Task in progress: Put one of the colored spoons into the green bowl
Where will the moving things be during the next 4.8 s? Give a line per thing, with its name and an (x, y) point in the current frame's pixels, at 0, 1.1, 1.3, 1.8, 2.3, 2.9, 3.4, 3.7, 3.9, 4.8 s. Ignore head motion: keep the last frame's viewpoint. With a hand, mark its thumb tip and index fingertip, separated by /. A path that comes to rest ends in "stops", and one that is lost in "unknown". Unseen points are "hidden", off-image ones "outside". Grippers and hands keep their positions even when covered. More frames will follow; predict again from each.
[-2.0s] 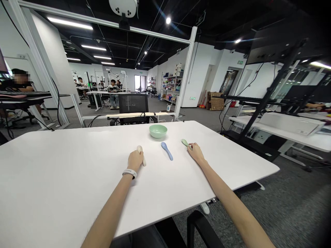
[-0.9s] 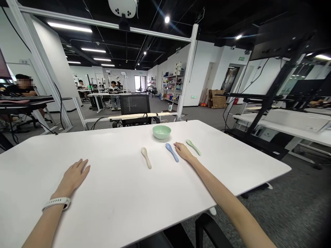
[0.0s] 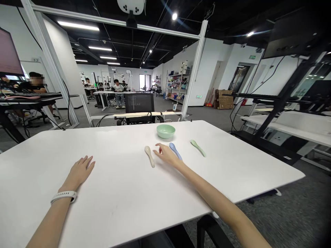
beige spoon: (150, 156) (166, 131) (171, 132) (170, 133) (170, 133) (163, 129) (145, 154) (146, 155) stops
blue spoon: (175, 150) (175, 150) (175, 150) (175, 150) (175, 150) (175, 150) (175, 150) (175, 150) (175, 150) (196, 144)
right hand: (155, 151)/(155, 147) (166, 129)/(167, 133) (173, 128)/(174, 130) (181, 147)/(177, 146) (175, 131)/(173, 130) (165, 129)/(165, 129) (148, 156)/(145, 152) (145, 155)/(145, 152) (158, 147)/(162, 145) (197, 149)/(199, 149)

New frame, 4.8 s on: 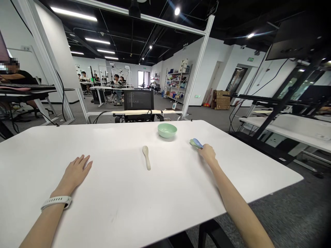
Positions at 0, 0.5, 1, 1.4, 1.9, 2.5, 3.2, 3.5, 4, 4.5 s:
blue spoon: (199, 145) (183, 148) (182, 149) (181, 149) (180, 149) (180, 150) (186, 146) (199, 144) stops
green spoon: (194, 145) (180, 151) stops
right hand: (199, 149)/(201, 149) (181, 153)/(186, 154) (180, 153)/(185, 155) (179, 153)/(184, 155) (178, 154)/(183, 155) (178, 154)/(182, 155) (182, 146)/(186, 150) (196, 145)/(198, 149) (196, 145)/(198, 150) (198, 146)/(199, 147)

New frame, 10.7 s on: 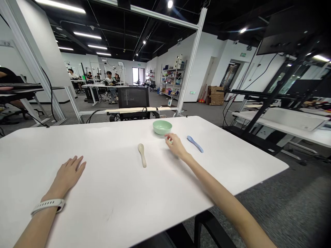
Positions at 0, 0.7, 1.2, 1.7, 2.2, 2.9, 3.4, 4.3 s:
beige spoon: (142, 155) (158, 130) (164, 127) (167, 129) (167, 129) (164, 127) (172, 120) (151, 151)
green spoon: (173, 148) (173, 148) (173, 148) (173, 148) (173, 148) (173, 148) (173, 148) (148, 156)
left hand: (84, 163)/(80, 158) (84, 163)/(82, 158) (84, 164)/(81, 158) (83, 164)/(82, 158) (83, 163)/(80, 158) (84, 164)/(81, 159) (84, 164)/(81, 159) (156, 171)/(151, 151)
right hand: (166, 139)/(163, 137) (160, 133)/(157, 130) (165, 126)/(165, 127) (174, 133)/(172, 132) (177, 145)/(174, 143) (164, 127)/(165, 127) (173, 123)/(169, 120) (147, 157)/(150, 161)

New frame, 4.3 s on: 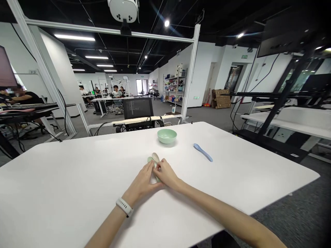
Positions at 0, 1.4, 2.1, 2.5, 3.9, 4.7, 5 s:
beige spoon: (157, 161) (177, 156) (177, 156) stops
left hand: (163, 184)/(157, 162) (158, 176)/(155, 164) (157, 175)/(154, 165) (157, 176)/(154, 165) (158, 175)/(155, 165) (155, 173)/(153, 162) (125, 162)/(122, 154)
right hand: (153, 168)/(156, 172) (179, 160)/(176, 155) (179, 160)/(177, 155) (180, 159)/(177, 156) (180, 160)/(177, 156) (178, 160)/(176, 157) (181, 153)/(180, 149)

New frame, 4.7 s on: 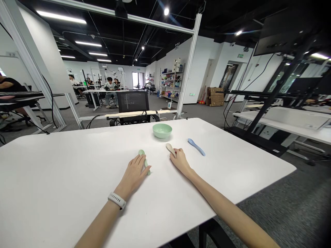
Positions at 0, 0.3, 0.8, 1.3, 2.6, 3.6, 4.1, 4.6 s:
beige spoon: (172, 152) (173, 153) (173, 153) (173, 153) (164, 131) (166, 133) (164, 131) (166, 127)
left hand: (149, 166)/(147, 156) (118, 156)/(115, 148) (81, 170)/(83, 167) (79, 172)/(78, 167) (78, 173)/(77, 167) (79, 173)/(77, 168) (79, 173)/(78, 167) (79, 174)/(80, 167)
right hand: (172, 154)/(170, 151) (175, 147)/(174, 144) (178, 149)/(174, 146) (178, 148)/(174, 146) (165, 130)/(166, 132) (180, 142)/(177, 141) (163, 132)/(164, 132) (168, 128)/(168, 127)

